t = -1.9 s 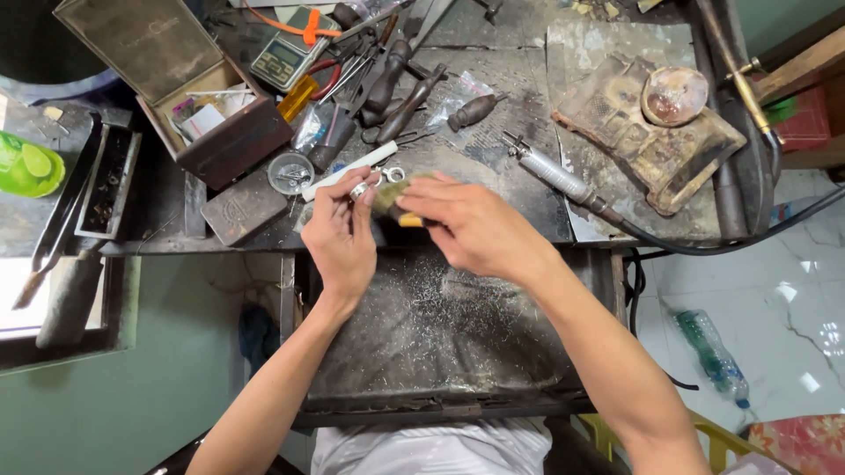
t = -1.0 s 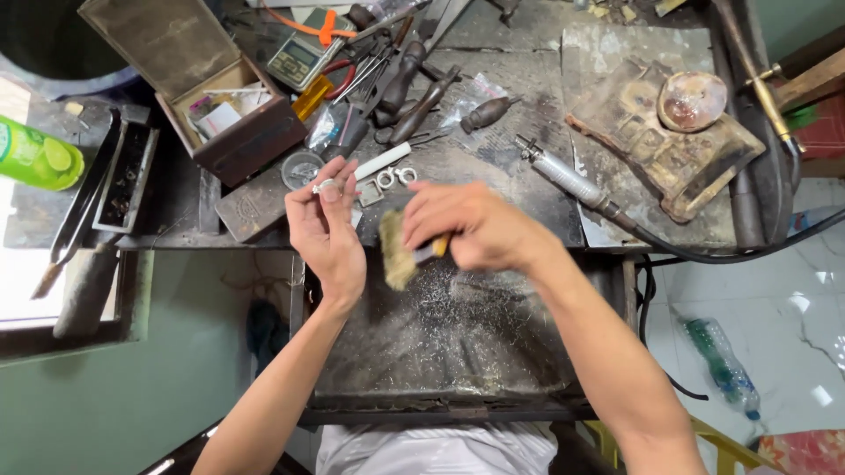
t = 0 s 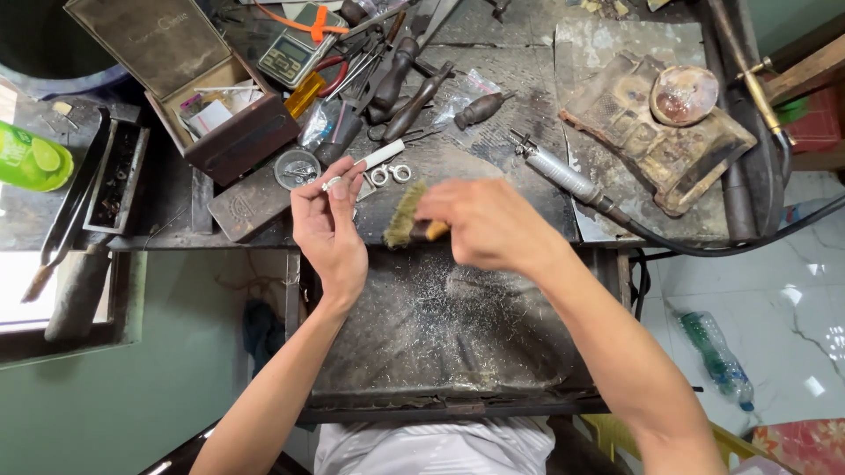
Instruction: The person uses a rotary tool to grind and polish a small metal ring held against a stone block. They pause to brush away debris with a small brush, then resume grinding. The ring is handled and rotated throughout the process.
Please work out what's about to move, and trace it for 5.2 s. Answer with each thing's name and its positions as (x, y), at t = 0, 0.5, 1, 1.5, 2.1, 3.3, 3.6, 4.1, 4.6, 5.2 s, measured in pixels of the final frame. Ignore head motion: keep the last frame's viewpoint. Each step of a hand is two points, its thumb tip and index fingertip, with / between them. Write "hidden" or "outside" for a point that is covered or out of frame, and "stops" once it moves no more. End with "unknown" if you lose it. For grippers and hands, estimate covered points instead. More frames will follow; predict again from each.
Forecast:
small silver ring: (331, 183) (397, 202) (420, 186) (435, 188) (431, 189) (412, 178) (415, 170) (453, 237) (452, 250) (446, 247)
yellow-handled bristle brush: (415, 222) (453, 266) (476, 215) (528, 216) (485, 261) (486, 236) (490, 242) (504, 223) (492, 235) (486, 240)
left hand: (338, 185)/(336, 175) (410, 207)/(405, 191) (428, 188)/(426, 181) (442, 188)/(440, 180) (440, 189)/(438, 184) (395, 178)/(412, 174) (396, 170)/(411, 164) (463, 247)/(457, 233) (450, 251)/(449, 230) (444, 250)/(442, 219)
right hand: (474, 219)/(415, 226) (509, 282)/(457, 266) (518, 226)/(480, 218) (555, 240)/(525, 226) (511, 294)/(483, 278) (513, 253)/(514, 229) (516, 260)/(521, 234) (535, 236)/(530, 210) (534, 246)/(514, 230) (532, 249)/(515, 233)

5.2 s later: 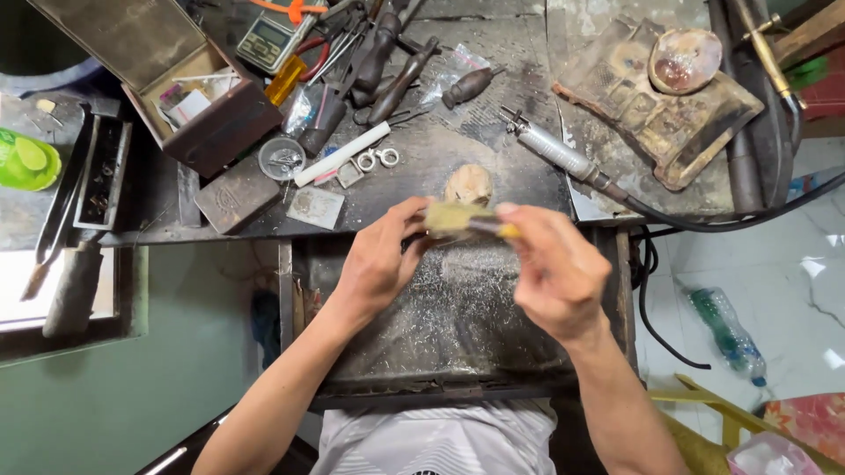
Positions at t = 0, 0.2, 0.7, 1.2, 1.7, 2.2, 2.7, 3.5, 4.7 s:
small silver ring: (435, 232) (432, 231) (429, 231) (431, 229) (432, 233) (430, 196) stops
yellow-handled bristle brush: (473, 223) (483, 210) (499, 214) (486, 221) (482, 222) (551, 52) (532, 60) stops
silver rotary tool handpiece: (553, 150) (553, 150) (553, 150) (553, 150) (553, 150) (553, 150) (553, 150) (553, 150) (568, 248)
left hand: (433, 236)/(429, 203) (431, 230)/(421, 194) (440, 235)/(409, 192) (428, 230)/(405, 203) (427, 238)/(409, 209) (433, 206)/(428, 178) (438, 272)/(434, 270) (509, 311)/(538, 255) (384, 196)/(391, 195)
right hand: (522, 231)/(502, 215) (531, 218)/(504, 201) (528, 223)/(521, 198) (522, 231)/(509, 205) (515, 232)/(502, 208) (579, 35)/(596, 16) (538, 103)/(551, 77) (533, 200)/(450, 199) (587, 225)/(599, 232)

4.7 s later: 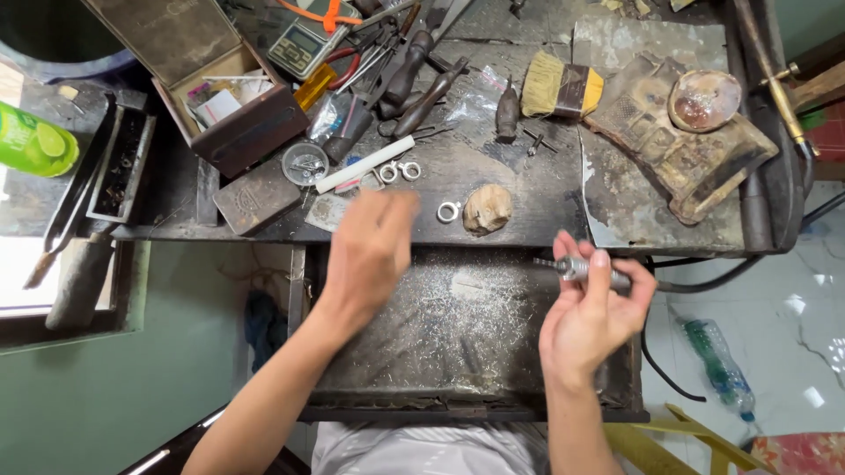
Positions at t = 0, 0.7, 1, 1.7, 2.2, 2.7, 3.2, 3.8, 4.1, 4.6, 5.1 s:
small silver ring: (448, 211) (448, 211) (456, 205) (475, 192) (490, 182) (492, 182) (499, 183) stops
silver rotary tool handpiece: (591, 273) (610, 243) (585, 242) (622, 221) (606, 193) (600, 196) (595, 195) (591, 191) stops
white wax stick: (364, 164) (439, 195) (453, 217) (369, 163) stops
left hand: (409, 207)/(415, 206) (447, 202)/(443, 195) (457, 223)/(455, 214) (455, 212)/(462, 196) (491, 202)/(485, 184) (492, 189)/(500, 171) (494, 188)/(491, 184) stops
right hand: (608, 251)/(620, 259) (612, 236)/(619, 232) (577, 232)/(591, 230) (628, 208)/(655, 207) (574, 181)/(623, 175) (566, 184)/(615, 179) (552, 182)/(609, 179) (549, 178)/(606, 176) (549, 180)/(604, 176) (539, 180)/(600, 176) (534, 183)/(593, 179)

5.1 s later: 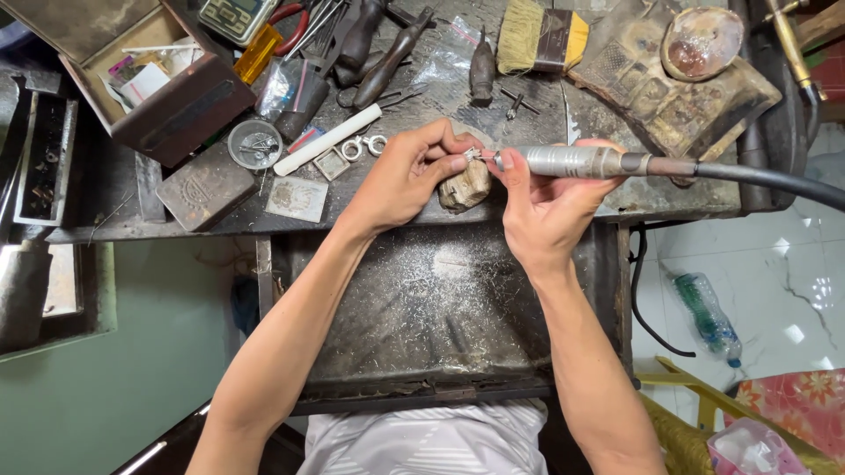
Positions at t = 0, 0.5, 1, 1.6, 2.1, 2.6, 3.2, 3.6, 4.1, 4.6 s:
silver rotary tool handpiece: (565, 161) (563, 163) (558, 165) (603, 179) (568, 169) (571, 166) (563, 155) stops
left hand: (469, 160)/(467, 161) (470, 161)/(468, 159) (470, 160)/(466, 159) (464, 155)/(461, 156) (466, 159)/(450, 161) stops
right hand: (510, 152)/(576, 144) (497, 154)/(571, 146) (512, 158)/(577, 149) (565, 162)/(611, 165) (529, 164)/(572, 153) (533, 158)/(577, 149) (511, 151)/(548, 141) (504, 154)/(520, 147) (504, 152)/(508, 155) (505, 150)/(515, 149)

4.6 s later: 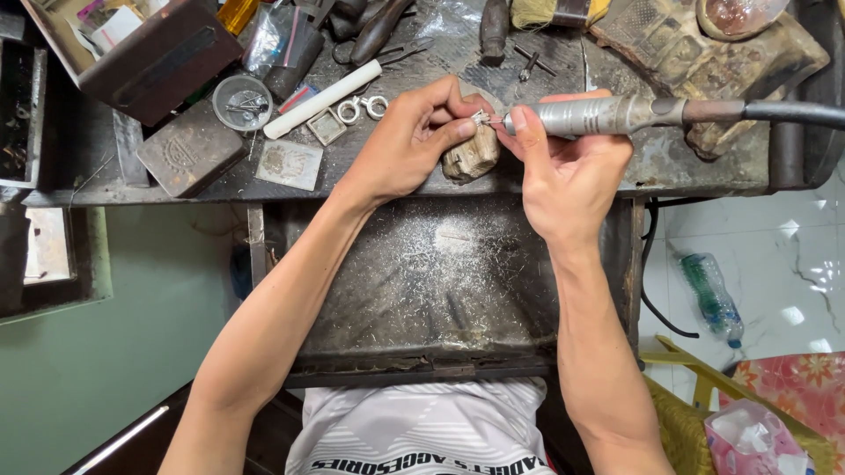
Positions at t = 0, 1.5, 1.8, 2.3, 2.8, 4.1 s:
silver rotary tool handpiece: (584, 116) (585, 117) (582, 121) (594, 129) (584, 131) (591, 142)
left hand: (477, 125)/(457, 126) (478, 125)/(457, 126) (476, 124)/(456, 125) (476, 121)/(465, 119) (476, 122)/(456, 124) (473, 125)/(462, 84)
right hand: (519, 112)/(529, 112) (515, 111)/(520, 117) (513, 115)/(537, 112) (525, 118)/(546, 114) (517, 119)/(546, 114) (535, 128)/(551, 122)

